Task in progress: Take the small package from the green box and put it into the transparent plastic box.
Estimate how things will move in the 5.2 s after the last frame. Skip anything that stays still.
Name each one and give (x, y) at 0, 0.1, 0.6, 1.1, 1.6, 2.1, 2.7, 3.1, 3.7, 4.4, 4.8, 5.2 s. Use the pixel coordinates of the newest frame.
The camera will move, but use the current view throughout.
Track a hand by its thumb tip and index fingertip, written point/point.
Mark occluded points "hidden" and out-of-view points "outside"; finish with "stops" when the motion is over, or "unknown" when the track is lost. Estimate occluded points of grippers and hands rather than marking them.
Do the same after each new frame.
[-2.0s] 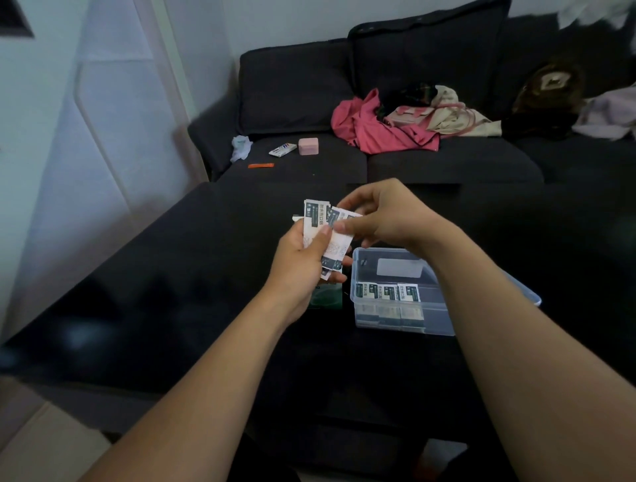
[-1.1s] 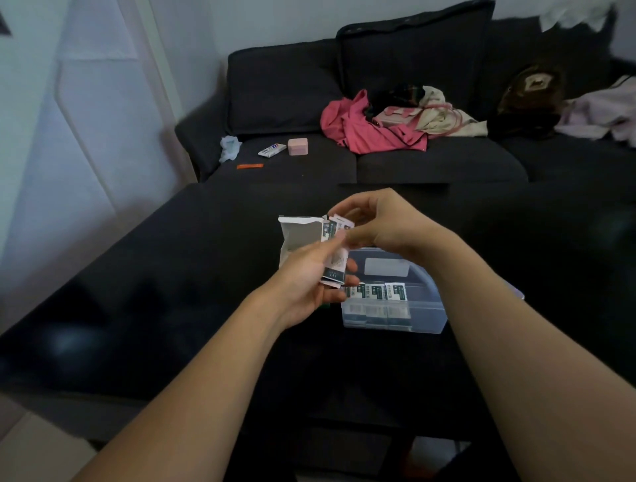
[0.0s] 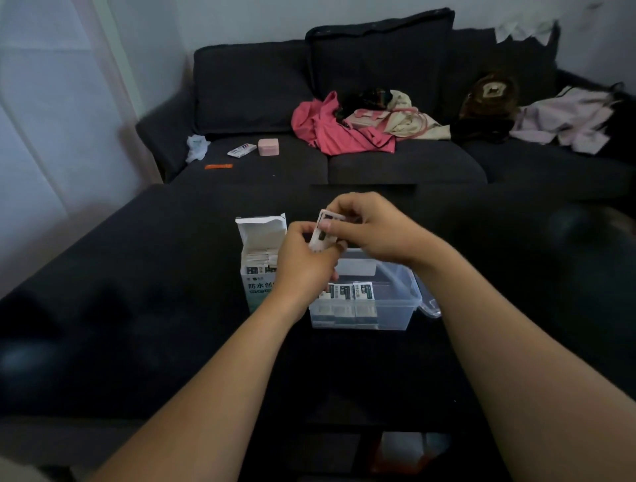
small stack of wrapped bandages: (326, 233) (329, 234) (342, 245) (355, 240) (391, 284) (391, 302) (394, 305) (393, 306) stops
left hand: (340, 240)/(326, 231) (343, 243)/(327, 229) (353, 253)/(344, 245) (370, 266)/(351, 247) (369, 305)/(353, 280) (363, 314)/(353, 283) (361, 321)/(354, 288) (360, 321)/(354, 287) (274, 225)/(270, 219) (246, 265)/(237, 263) (252, 261)/(231, 246) (267, 224)/(286, 238)
right hand: (320, 224)/(323, 228) (331, 232)/(332, 234) (336, 238)/(335, 243) (361, 219)/(356, 226) (386, 277)/(378, 274) (388, 288)/(380, 279) (392, 287)/(382, 277) (388, 293)/(380, 278) (297, 243)/(296, 241) (274, 259)/(265, 257) (267, 230)/(267, 230) (280, 219)/(278, 216)

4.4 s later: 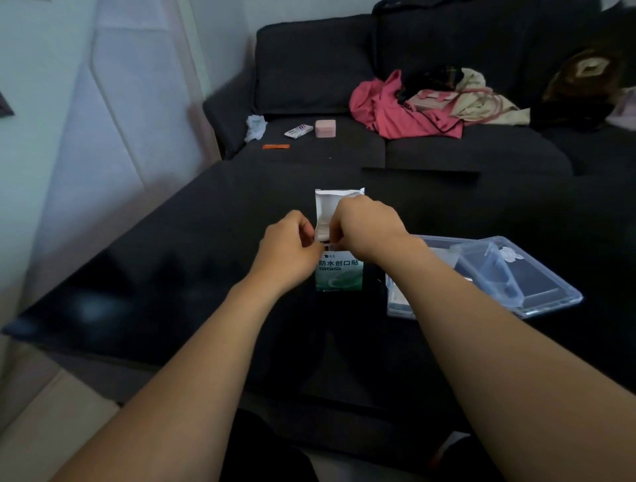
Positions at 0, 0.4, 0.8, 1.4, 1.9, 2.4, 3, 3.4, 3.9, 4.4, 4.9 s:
small stack of wrapped bandages: hidden (341, 227) (360, 220) (377, 236) (374, 232) (389, 222) (418, 262) (399, 282) (398, 287) hidden hidden
left hand: (319, 243)/(311, 239) (327, 239)/(307, 221) (353, 201)/(370, 216) (370, 197)/(405, 232) (398, 235)/(400, 248) (412, 228)/(409, 236) (394, 240)/(387, 243) (394, 253)/(391, 256) (396, 254)/(393, 257) (334, 237)/(321, 228) (324, 236)/(322, 236)
right hand: (345, 240)/(335, 237) (344, 208)/(344, 208) (366, 196)/(363, 193) (389, 213)/(380, 203) (363, 211)/(356, 220) (395, 217)/(375, 204) (427, 239)/(416, 242) (400, 277)/(392, 268) (394, 278)/(388, 264) (345, 237)/(339, 232) (345, 243)/(337, 245)

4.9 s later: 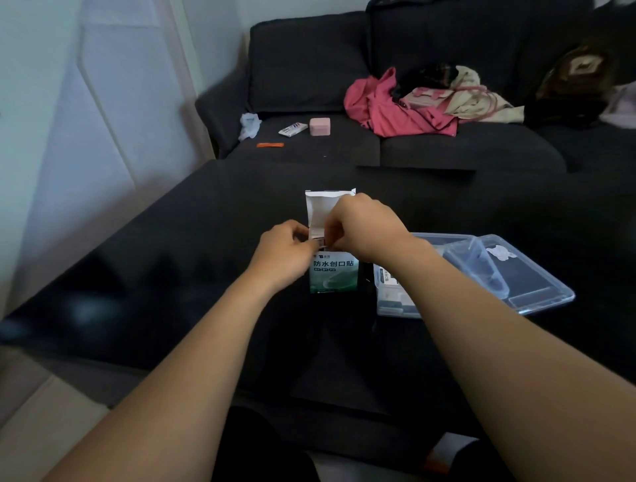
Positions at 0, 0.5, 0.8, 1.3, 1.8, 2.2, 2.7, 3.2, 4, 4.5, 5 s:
stack of white and green wrapped bandages: hidden hidden hidden hidden (341, 226) (344, 214) (368, 222) (372, 229) (386, 233) (386, 221) (390, 221)
left hand: (316, 236)/(314, 235) (319, 237)/(314, 237) (318, 237)/(314, 237) (307, 231)/(310, 245) (326, 191)/(321, 198) (355, 212)/(358, 206) (386, 209)/(395, 220) (394, 238)/(393, 230) (396, 222)/(408, 225) (381, 223)/(387, 210) (380, 220)/(391, 208)
right hand: (336, 243)/(328, 245) (332, 241)/(326, 243) (335, 240)/(327, 243) (332, 237)/(328, 234) (340, 200)/(339, 197) (347, 191)/(347, 186) (376, 206)/(369, 196) (360, 210)/(364, 213) (376, 201)/(381, 205) (399, 206)/(394, 193) (408, 205)/(403, 203)

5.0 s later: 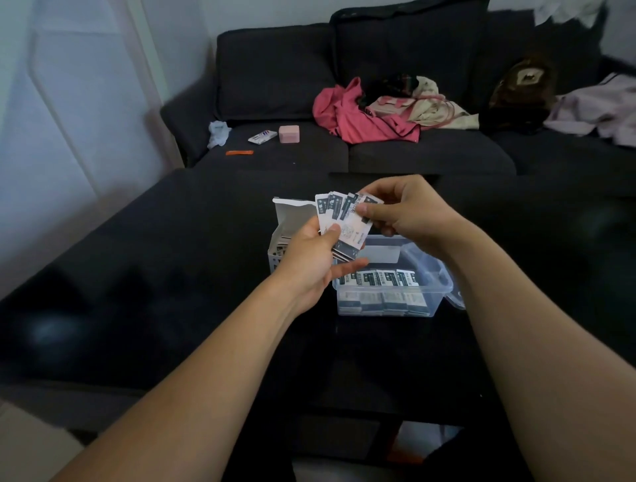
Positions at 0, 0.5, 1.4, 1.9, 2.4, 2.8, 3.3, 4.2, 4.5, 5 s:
stack of white and green wrapped bandages: (343, 225) (332, 223) (334, 220) (337, 223) (339, 224) (335, 233) (337, 237) (343, 226) (347, 229) (335, 227)
thin bunch of wrapped bandages: (360, 224) (371, 230) (389, 253) (370, 283) (377, 282) (372, 285) (372, 285) hidden hidden hidden
left hand: (334, 225)/(344, 212) (326, 223)/(340, 216) (329, 226)/(338, 222) (333, 229)/(339, 230) (334, 230)/(340, 233) (333, 218)/(345, 224) (325, 224)/(350, 229) (337, 226)/(350, 219) (344, 228)/(356, 221) (340, 228)/(352, 230)
right hand: (358, 210)/(355, 208) (384, 217)/(370, 211) (404, 233)/(389, 242) (377, 279)/(354, 274) (384, 265)/(369, 272) (372, 283)/(363, 272) (372, 280)/(368, 276) (359, 224)/(355, 216) (366, 227)/(362, 212) (376, 220)/(372, 216)

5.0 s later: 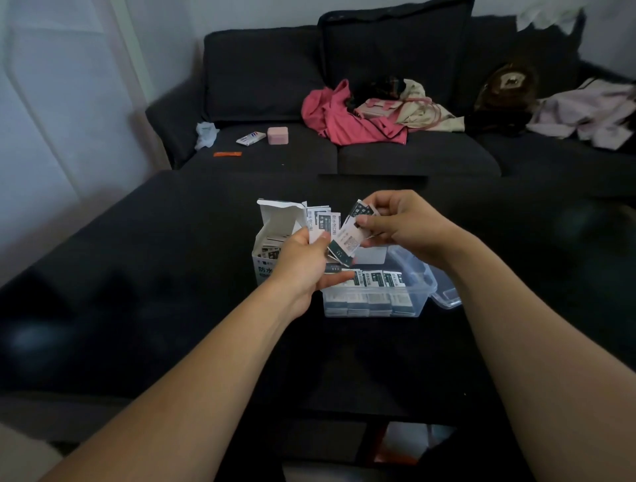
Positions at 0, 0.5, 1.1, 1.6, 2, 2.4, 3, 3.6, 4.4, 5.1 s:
stack of white and green wrapped bandages: (320, 229) (324, 224) (329, 220) (329, 223) (333, 235) (345, 239) (362, 247) (407, 268) (401, 284) (400, 291)
thin bunch of wrapped bandages: (352, 234) (352, 237) (384, 277) (377, 285) (378, 289) hidden hidden hidden hidden hidden
left hand: (325, 230)/(338, 231) (325, 230)/(337, 231) (327, 226)/(336, 225) (326, 228)/(333, 226) (319, 222)/(348, 230) (334, 226)/(363, 239) (352, 224)/(376, 246) (366, 246)/(370, 253) (360, 249)/(366, 250) (358, 243)/(367, 242)
right hand: (361, 222)/(357, 218) (351, 228)/(348, 222) (385, 266)/(373, 268) (376, 280)/(368, 272) (375, 284)/(367, 267) (345, 216)/(339, 216) (365, 228)/(350, 222) (404, 256)/(394, 262) (399, 273)/(388, 271) (398, 275)/(381, 256)

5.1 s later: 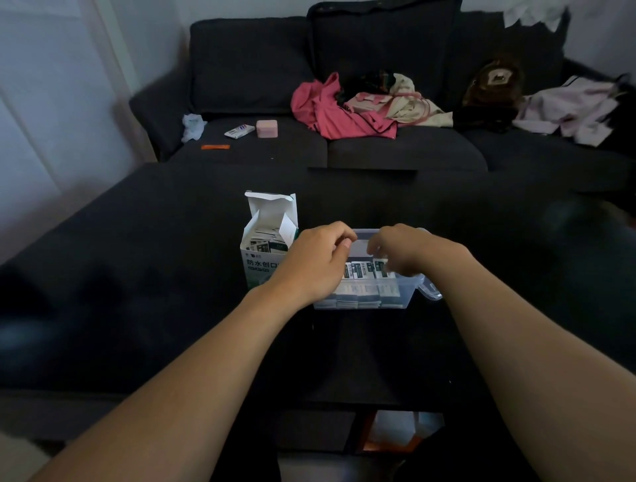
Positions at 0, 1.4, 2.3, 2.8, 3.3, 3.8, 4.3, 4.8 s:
bunch of white and green bandage packets: hidden hidden hidden (265, 244) (263, 228) (286, 230) (312, 225) (300, 212)
left hand: (347, 236)/(356, 235) (255, 243)/(253, 253) (252, 242)/(248, 256) (227, 225)/(240, 250) (243, 198)/(254, 205) (274, 213)/(293, 213) (297, 217)/(322, 221) (305, 201)/(311, 198)
right hand: (387, 268)/(370, 249) (277, 243)/(269, 244) (276, 245)/(273, 247) (261, 223)/(257, 222) (269, 205)/(272, 205) (296, 213)/(294, 185) (343, 201)/(336, 187) (321, 242)/(324, 248)

